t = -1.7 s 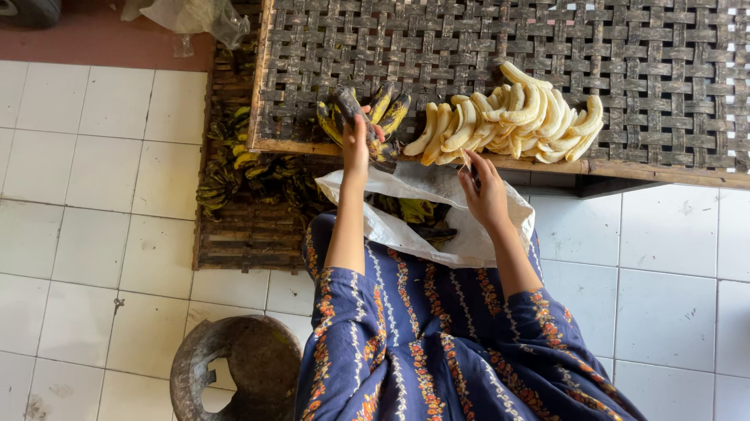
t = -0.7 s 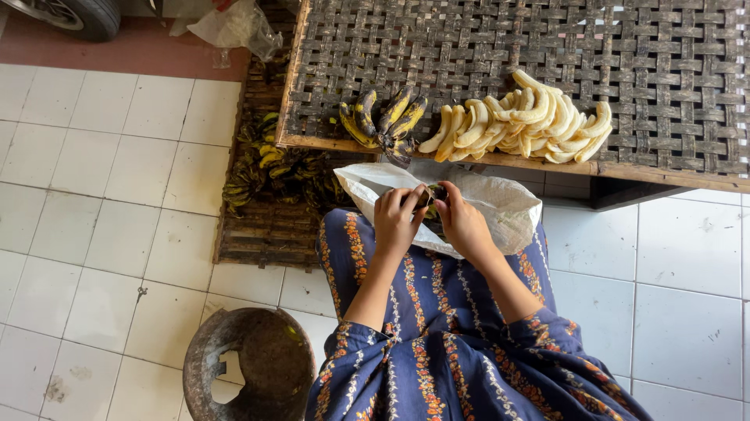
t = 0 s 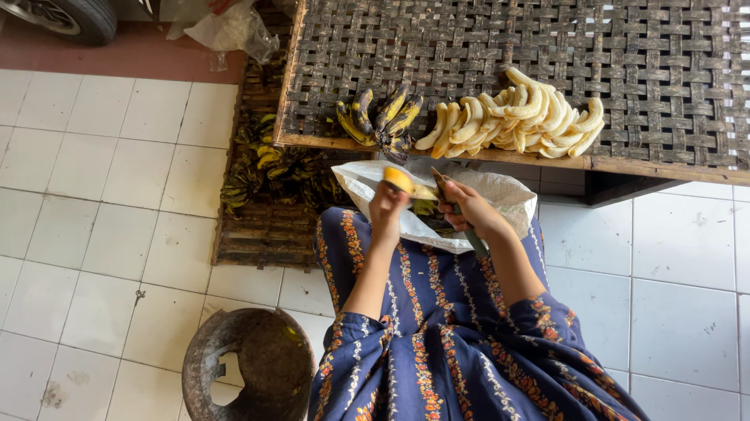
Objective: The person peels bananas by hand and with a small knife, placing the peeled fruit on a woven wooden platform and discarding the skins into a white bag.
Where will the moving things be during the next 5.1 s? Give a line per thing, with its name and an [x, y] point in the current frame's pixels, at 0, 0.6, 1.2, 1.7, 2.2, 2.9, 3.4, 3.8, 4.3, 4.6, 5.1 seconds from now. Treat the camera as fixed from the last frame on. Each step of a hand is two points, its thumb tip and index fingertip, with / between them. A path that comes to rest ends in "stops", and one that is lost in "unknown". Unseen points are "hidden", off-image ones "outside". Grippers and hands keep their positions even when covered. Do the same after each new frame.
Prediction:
ripe banana: [397, 182] [381, 185] [394, 190] [396, 193] [417, 178] [409, 209] [391, 200] [388, 195] [386, 199] [388, 199] [394, 202]
small knife with teal handle: [455, 207] [433, 222] [422, 208] [415, 204] [448, 179] [470, 168] [426, 205] [407, 212] [406, 212] [407, 213] [415, 210]
left hand: [403, 192]/[404, 178] [363, 179]/[379, 166] [373, 180]/[387, 181] [383, 182]/[395, 186] [400, 189]/[410, 186] [408, 192]/[421, 197] [368, 184]/[387, 176] [369, 188]/[377, 177] [369, 191]/[371, 184] [371, 192]/[373, 185] [372, 190]/[381, 180]
right hand: [452, 185]/[441, 192] [436, 203]/[447, 195] [424, 210]/[418, 179] [420, 216]/[408, 193] [450, 186]/[443, 168] [475, 173]/[471, 161] [431, 213]/[425, 194] [409, 220]/[410, 190] [409, 220]/[405, 194] [411, 214]/[406, 196] [420, 216]/[412, 197]

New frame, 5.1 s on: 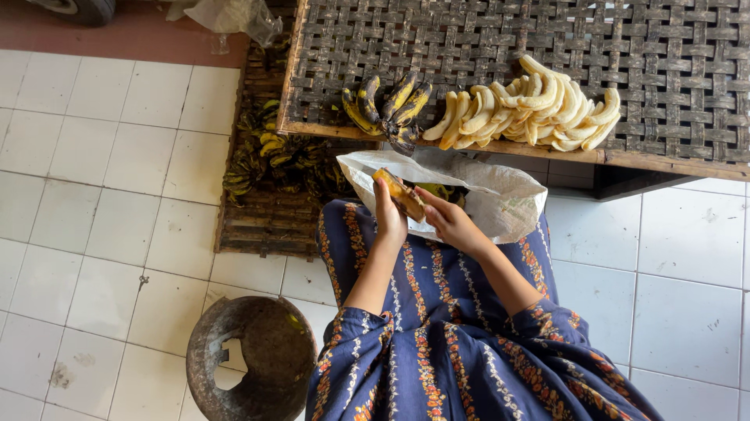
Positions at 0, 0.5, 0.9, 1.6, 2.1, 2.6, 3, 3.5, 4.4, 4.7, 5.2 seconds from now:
ripe banana: [400, 194] [403, 202] [413, 194] [399, 202] [400, 206] [389, 198] [413, 221] [392, 202] [393, 205] [394, 205] [401, 210]
small knife with teal handle: [421, 203] [417, 204] [435, 195] [456, 229] [455, 204] [431, 204] [448, 185] [455, 199] [413, 223] stops
left hand: [376, 182]/[386, 171] [377, 180]/[391, 174] [396, 178]/[403, 170] [394, 185]/[404, 166] [393, 176]/[397, 169] [377, 171]/[392, 163] [420, 190]/[437, 187] [378, 176]/[390, 174] [372, 186]/[386, 181] [371, 187]/[384, 183] [381, 190]/[395, 187]
right hand: [426, 210]/[418, 189] [421, 207]/[415, 193] [437, 195]/[428, 185] [452, 192]/[436, 182] [451, 203]/[460, 192] [439, 212]/[431, 190] [442, 192]/[450, 192] [460, 206]/[465, 189] [419, 233]/[405, 212] [419, 233]/[408, 211] [417, 229]/[408, 201]

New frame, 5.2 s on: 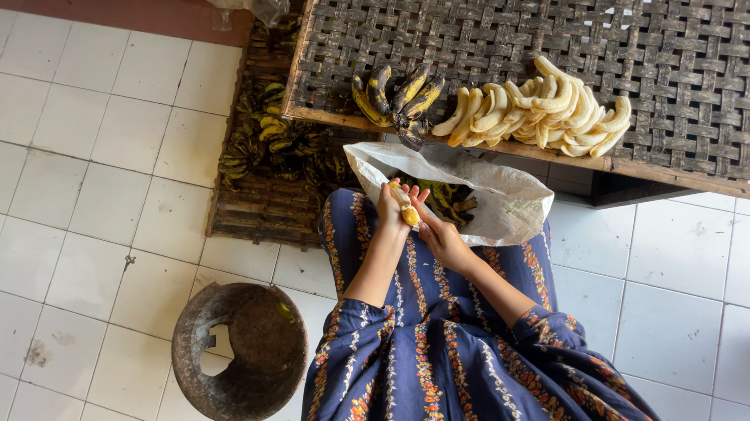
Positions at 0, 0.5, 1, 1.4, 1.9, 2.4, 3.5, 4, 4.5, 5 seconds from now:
ripe banana: [403, 205] [408, 205] [415, 207] [429, 209] [439, 193] [507, 100] [511, 94] stops
ripe banana: [424, 99] [424, 99] [424, 99] [424, 99] [424, 99] [424, 99] [390, 78] [432, 173] [435, 183] [418, 173]
small knife with teal handle: [420, 219] [424, 199] [429, 179] [473, 156] [509, 163] [542, 169] [469, 179] [491, 202] [480, 200] [463, 186]
left hand: [384, 183]/[398, 181] [395, 184]/[411, 180] [408, 176]/[430, 171] [420, 172]/[445, 167] [415, 177]/[426, 179] [435, 153]/[430, 133] [403, 90]/[407, 90] [440, 188]/[426, 170] [424, 197]/[434, 170] [414, 188]/[408, 165]
right hand: [421, 225]/[414, 195] [419, 216]/[416, 185] [431, 196]/[427, 166] [471, 168]/[483, 147] [439, 203]/[442, 184] [501, 137]/[499, 111] [469, 188]/[472, 164] [461, 197]/[473, 164] [463, 199]/[466, 186] [466, 198]/[470, 180]

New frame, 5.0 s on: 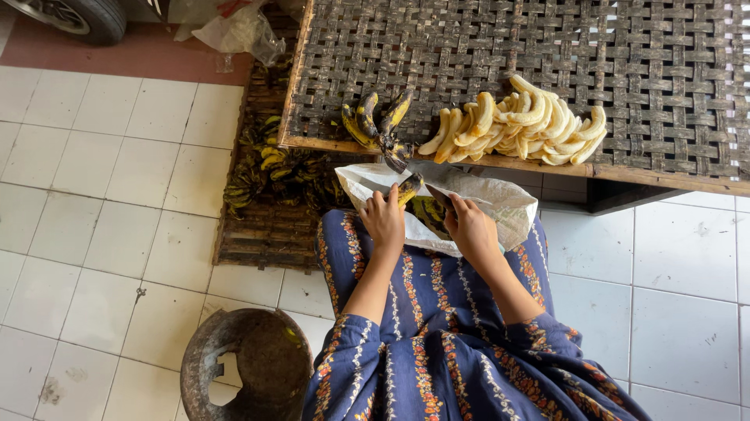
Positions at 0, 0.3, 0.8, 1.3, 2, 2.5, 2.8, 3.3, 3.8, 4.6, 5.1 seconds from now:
ripe banana: [404, 192] [404, 188] [410, 189] [416, 196] [420, 195] [399, 191] [336, 186] [374, 191] [388, 200] [390, 200] [422, 216]
small knife with teal handle: [445, 201] [446, 197] [447, 204] [435, 199] [436, 199] [452, 209] [450, 218] [422, 213] [407, 218] [446, 220] [435, 209]
left hand: [402, 206]/[394, 184] [414, 198]/[407, 189] [413, 198]/[413, 200] [410, 212]/[404, 187] [405, 205]/[410, 188] [408, 205]/[402, 185] [334, 188]/[331, 173] [369, 186]/[381, 184] [385, 193]/[395, 194] [388, 196]/[397, 190] [418, 202]/[435, 207]
right hand: [449, 212]/[452, 195] [449, 200]/[436, 193] [448, 196]/[436, 185] [434, 207]/[434, 182] [435, 195]/[441, 194] [452, 194]/[446, 207] [446, 216]/[454, 207] [426, 223]/[420, 197] [414, 230]/[403, 205] [436, 229]/[435, 196] [435, 208]/[438, 203]

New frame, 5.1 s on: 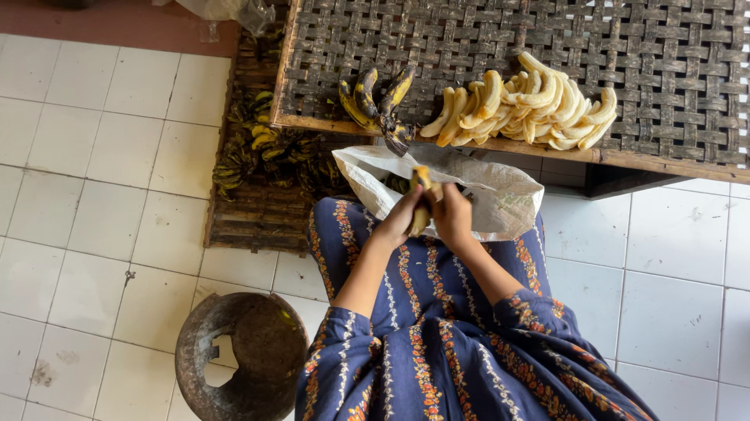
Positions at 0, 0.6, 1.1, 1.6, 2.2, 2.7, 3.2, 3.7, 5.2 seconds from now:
ripe banana: [421, 200] [392, 186] [389, 186] [398, 188] [403, 189] [400, 189] [412, 198] [409, 205] [398, 202]
small knife with teal handle: [435, 193] [415, 195] [412, 201] [427, 195] [437, 190] [444, 188] [437, 193] [462, 196] [407, 208]
left hand: [416, 185]/[433, 190] [374, 176]/[390, 166] [374, 179]/[378, 166] [379, 175]/[391, 164] [415, 187]/[400, 164] [404, 179]/[388, 162] [421, 192]/[410, 174] [406, 198]/[416, 167] [378, 174]/[401, 172]
right hand: [434, 192]/[437, 187] [423, 203]/[419, 180] [415, 207]/[412, 183] [429, 196]/[425, 180] [441, 186]/[435, 174] [425, 195]/[428, 183] [428, 202]/[426, 204] [450, 202]/[441, 199] [415, 218]/[403, 193]

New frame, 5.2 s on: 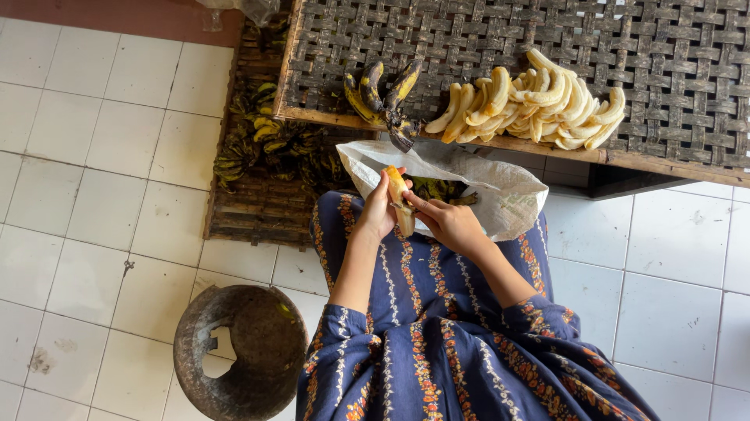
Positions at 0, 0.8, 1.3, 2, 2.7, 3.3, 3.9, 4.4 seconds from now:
ripe banana: [400, 200] [397, 199] [404, 203] [382, 198] [388, 201] [389, 206] [392, 205] [411, 211]
small knife with teal handle: [409, 206] [432, 196] [440, 195] [441, 197] [408, 229] [404, 232] [409, 219] [419, 186]
left hand: [379, 171]/[402, 170] [374, 170]/[395, 161] [397, 178]/[404, 169] [365, 170]/[376, 157] [367, 180]/[379, 173] [367, 186]/[380, 179] [378, 184]/[389, 182] [399, 181]/[419, 176]
right hand: [417, 216]/[405, 191] [443, 201]/[433, 186] [446, 206]/[438, 178] [442, 200]/[433, 185] [415, 238]/[403, 212] [412, 235]/[401, 206] [407, 228]/[399, 199] [422, 200]/[416, 175]

